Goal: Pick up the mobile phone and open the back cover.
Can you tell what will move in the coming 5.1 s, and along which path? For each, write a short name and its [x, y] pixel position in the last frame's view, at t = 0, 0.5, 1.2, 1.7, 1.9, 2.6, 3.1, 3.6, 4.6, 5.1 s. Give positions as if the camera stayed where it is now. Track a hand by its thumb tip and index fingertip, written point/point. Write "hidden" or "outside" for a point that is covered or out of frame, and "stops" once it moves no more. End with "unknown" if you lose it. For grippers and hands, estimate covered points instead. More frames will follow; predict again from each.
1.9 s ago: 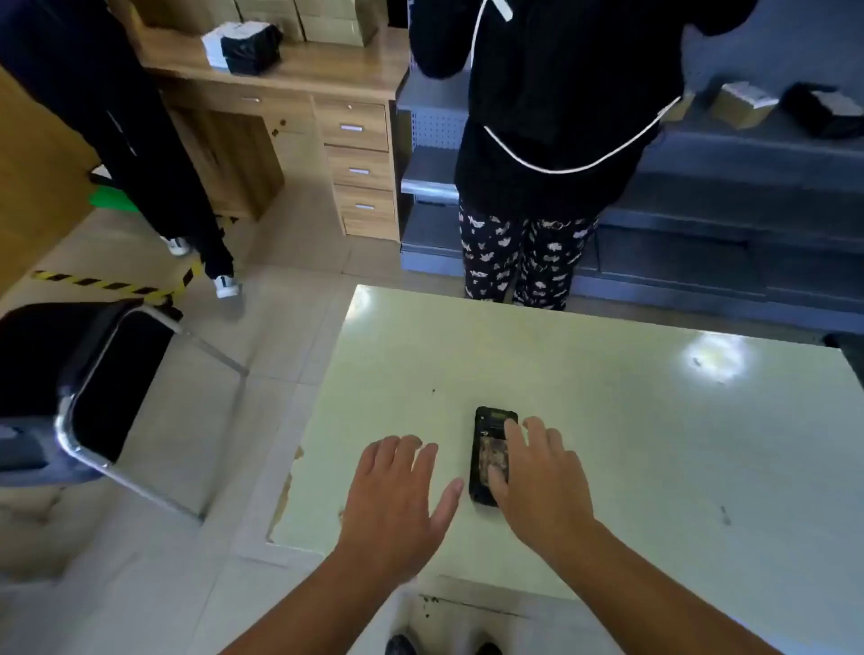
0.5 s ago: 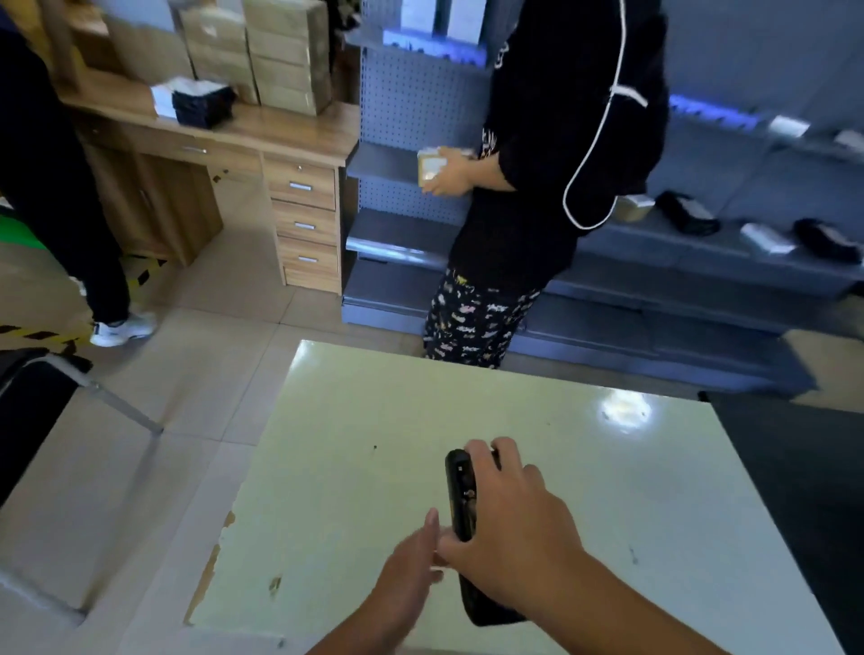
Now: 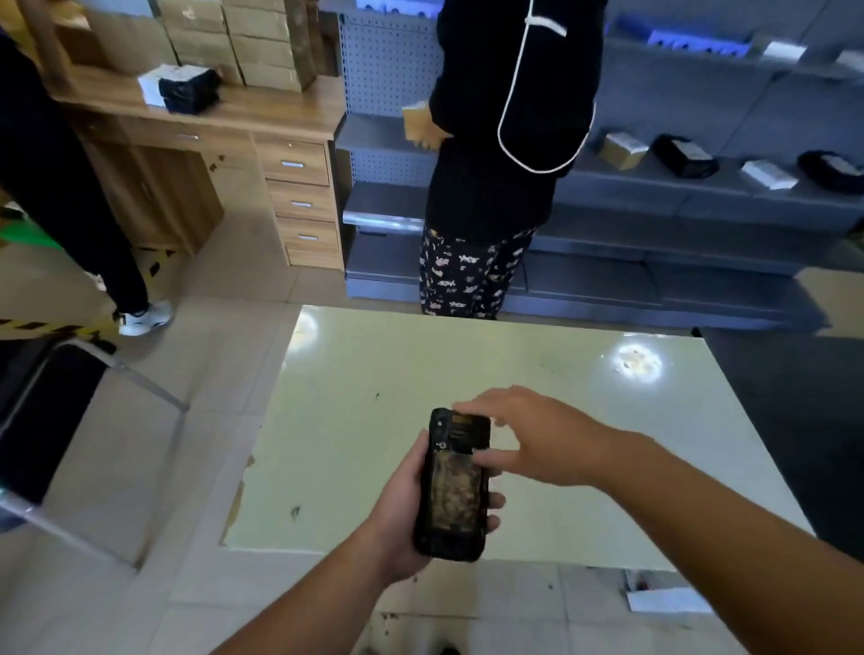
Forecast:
black mobile phone: [454, 485] [458, 502] [454, 496] [451, 486] [453, 483] [437, 477] [436, 481] [421, 466] [435, 468] [430, 457]
mottled brown phone back cover: [455, 492] [457, 509] [457, 509] [452, 502] [456, 501] [438, 488] [436, 492] [425, 480] [439, 474] [442, 448]
left hand: [438, 425]/[496, 447] [447, 440]/[506, 467] [427, 442]/[495, 465] [421, 435]/[479, 447] [424, 432]/[475, 439] [412, 426]/[474, 436] [411, 431]/[471, 447] [396, 427]/[443, 437] [402, 426]/[450, 429] [405, 421]/[455, 426]
right hand: [468, 453]/[448, 406] [473, 454]/[458, 427] [440, 460]/[431, 407] [429, 436]/[433, 425] [427, 434]/[424, 404] [460, 428]/[441, 393] [456, 432]/[441, 404] [425, 437]/[409, 442] [443, 441]/[431, 433] [422, 456]/[436, 425]

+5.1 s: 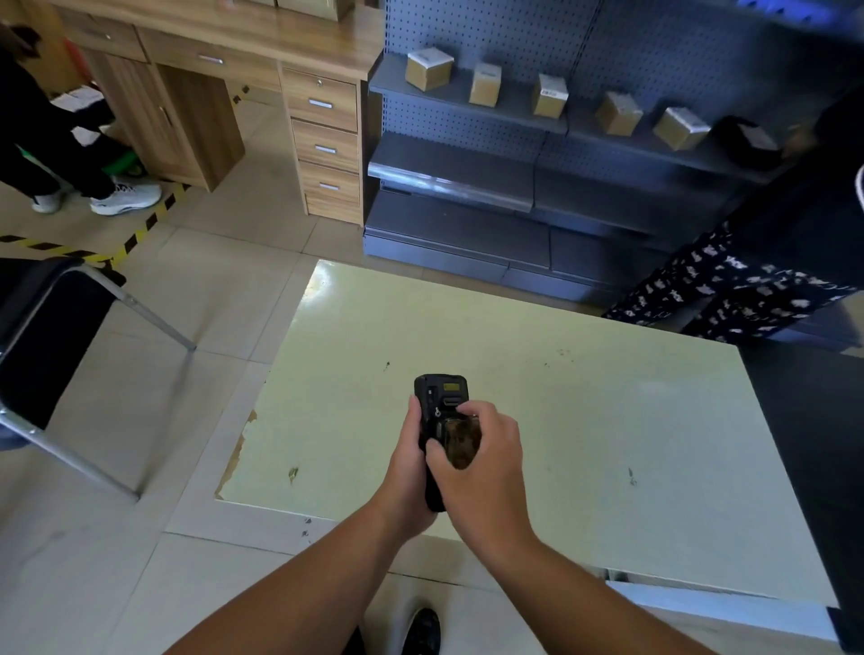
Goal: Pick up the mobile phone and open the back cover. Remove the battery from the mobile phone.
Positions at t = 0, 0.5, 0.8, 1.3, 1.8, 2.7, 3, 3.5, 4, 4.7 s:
black mobile phone: [440, 440] [433, 435] [413, 442] [407, 439] [413, 436] [423, 438] [424, 440] [419, 437] [417, 432] [415, 448]
mottled brown phone back cover: [462, 443] [460, 448] [486, 416] [474, 431] [487, 437] stops
black phone battery: hidden hidden [418, 449] [408, 448] [413, 445] [419, 441] [422, 431] [427, 438] [445, 450] [462, 450]
left hand: [417, 399]/[470, 411] [402, 398]/[461, 410] [377, 402]/[435, 411] [371, 401]/[428, 411] [381, 395]/[437, 408] [392, 396]/[442, 418] [390, 400]/[442, 417] [393, 397]/[437, 409] [396, 391]/[433, 414] [409, 417]/[408, 429]
right hand: [433, 440]/[452, 410] [431, 444]/[463, 403] [462, 408]/[493, 375] [466, 437]/[485, 418] [425, 427]/[434, 370] [431, 462]/[427, 424] [445, 442]/[440, 418] [405, 451]/[424, 414] [432, 465]/[446, 435] [453, 461]/[466, 420]

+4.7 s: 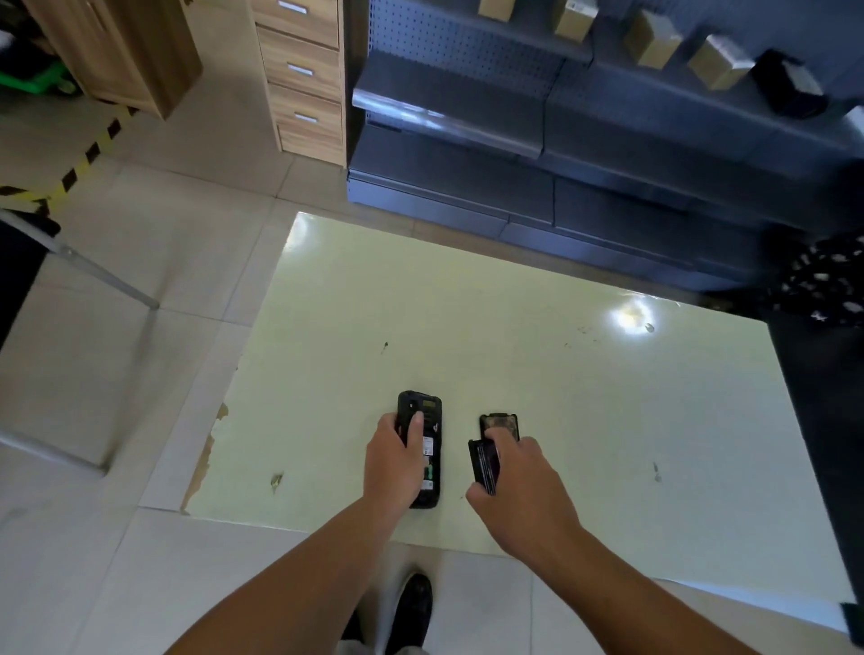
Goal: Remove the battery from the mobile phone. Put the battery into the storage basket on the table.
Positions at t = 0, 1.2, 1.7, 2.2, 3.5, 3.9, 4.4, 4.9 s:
black phone battery: [483, 463] [689, 507] outside outside outside outside outside outside
left hand: [415, 414]/[413, 428] [522, 514]/[511, 480] [854, 561]/[830, 516] outside outside outside outside outside
right hand: [474, 479]/[488, 425] [684, 523]/[701, 496] outside outside outside outside outside outside

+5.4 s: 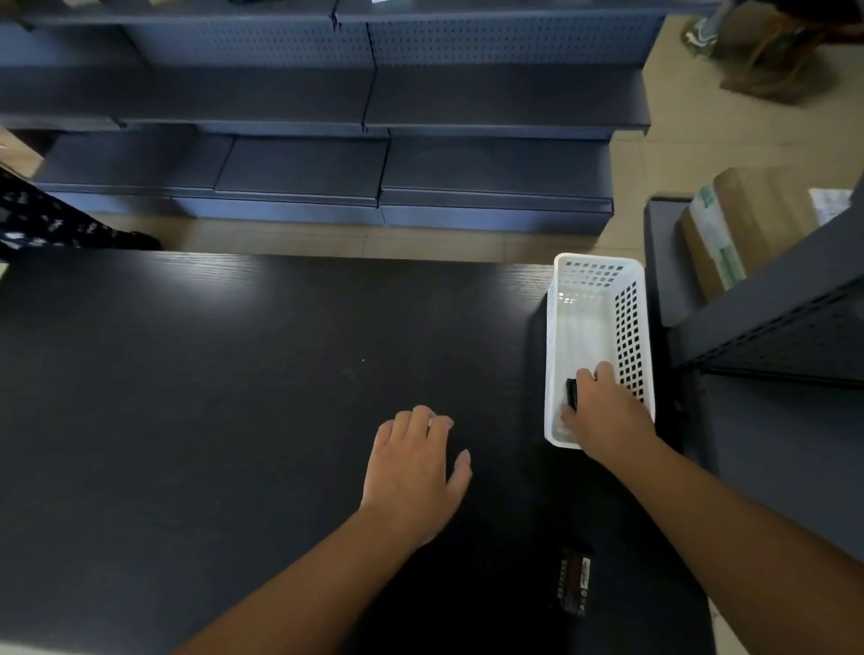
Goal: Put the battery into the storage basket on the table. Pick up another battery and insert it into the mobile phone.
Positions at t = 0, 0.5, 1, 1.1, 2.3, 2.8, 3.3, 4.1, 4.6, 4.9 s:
black phone battery: [572, 394] [586, 407] [586, 407] [586, 407] [586, 407] [586, 407] hidden hidden hidden hidden
black phone battery: [574, 581] [574, 581] hidden hidden [270, 634] outside outside outside outside outside
left hand: [466, 449]/[448, 420] [467, 491]/[452, 451] [423, 513]/[415, 475] [418, 512]/[410, 474] outside/[164, 586] outside outside outside outside outside
right hand: [564, 399]/[581, 387] [570, 531]/[584, 483] [538, 605]/[548, 527] [543, 606]/[547, 529] outside/[251, 578] outside outside outside outside outside

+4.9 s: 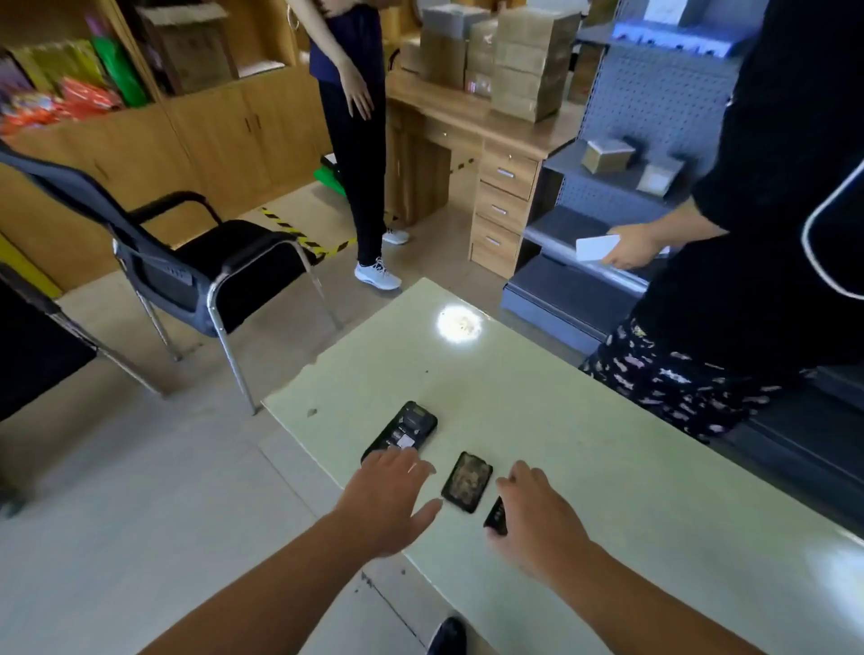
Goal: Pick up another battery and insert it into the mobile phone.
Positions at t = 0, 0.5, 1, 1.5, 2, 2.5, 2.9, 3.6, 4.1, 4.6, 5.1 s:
black mobile phone: [401, 434] [401, 434] [401, 434] [403, 435] [408, 442] [433, 425] [432, 420] [429, 385] [411, 396] [405, 390] [428, 395]
mottled brown phone back cover: [467, 481] [467, 481] [467, 481] [467, 481] [467, 481] [467, 481] [467, 481] [467, 481] [469, 478] [465, 472] [468, 370]
black phone battery: [497, 516] [450, 460] [435, 453] [438, 461] [451, 465] [421, 421] [424, 417] [428, 390] [410, 400] [403, 396] [426, 400]
left hand: [441, 495]/[432, 462] [413, 427]/[417, 411] [393, 422]/[399, 414] [424, 451]/[394, 420] [425, 450]/[412, 433] [431, 373]/[464, 416] [427, 366]/[463, 405] [431, 340]/[463, 386] [428, 383]/[433, 387] [421, 374]/[428, 382] [433, 357]/[459, 385]
right hand: [484, 516]/[497, 493] [445, 463]/[460, 444] [423, 463]/[436, 439] [429, 470]/[441, 449] [439, 474]/[455, 434] [400, 447]/[416, 406] [404, 432]/[425, 410] [429, 381]/[462, 353] [445, 469]/[499, 466] [442, 475]/[482, 457] [439, 373]/[474, 332]

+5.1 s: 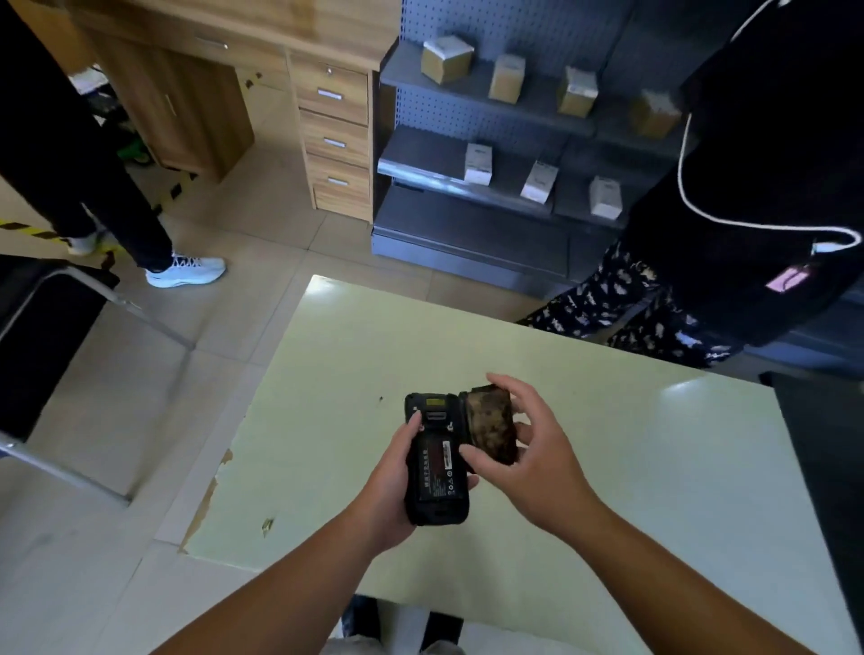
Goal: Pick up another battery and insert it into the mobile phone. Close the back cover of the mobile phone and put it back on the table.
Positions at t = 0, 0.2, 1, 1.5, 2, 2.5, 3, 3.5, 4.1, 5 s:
black mobile phone: [436, 459] [469, 455] [487, 449] [499, 452] [509, 459] [506, 459] [503, 475] [489, 473] [484, 477] [439, 480]
mottled brown phone back cover: [491, 425] [479, 441] [518, 469] [529, 479] [522, 475] [516, 475] [512, 492] [497, 489] [490, 491] [436, 471]
left hand: [422, 412]/[462, 428] [444, 396]/[499, 415] [445, 390]/[510, 408] [472, 385]/[529, 414] [523, 426]/[527, 419] [490, 421]/[516, 431] [491, 444]/[510, 458] [476, 431]/[503, 450] [462, 439]/[503, 460] [409, 417]/[435, 443]
right hand: [464, 448]/[485, 379] [476, 433]/[482, 397] [506, 458]/[514, 414] [530, 480]/[530, 430] [529, 424]/[541, 391] [529, 417]/[510, 417] [529, 443]/[510, 456] [522, 454]/[486, 433] [521, 456]/[485, 432] [411, 475]/[447, 426]

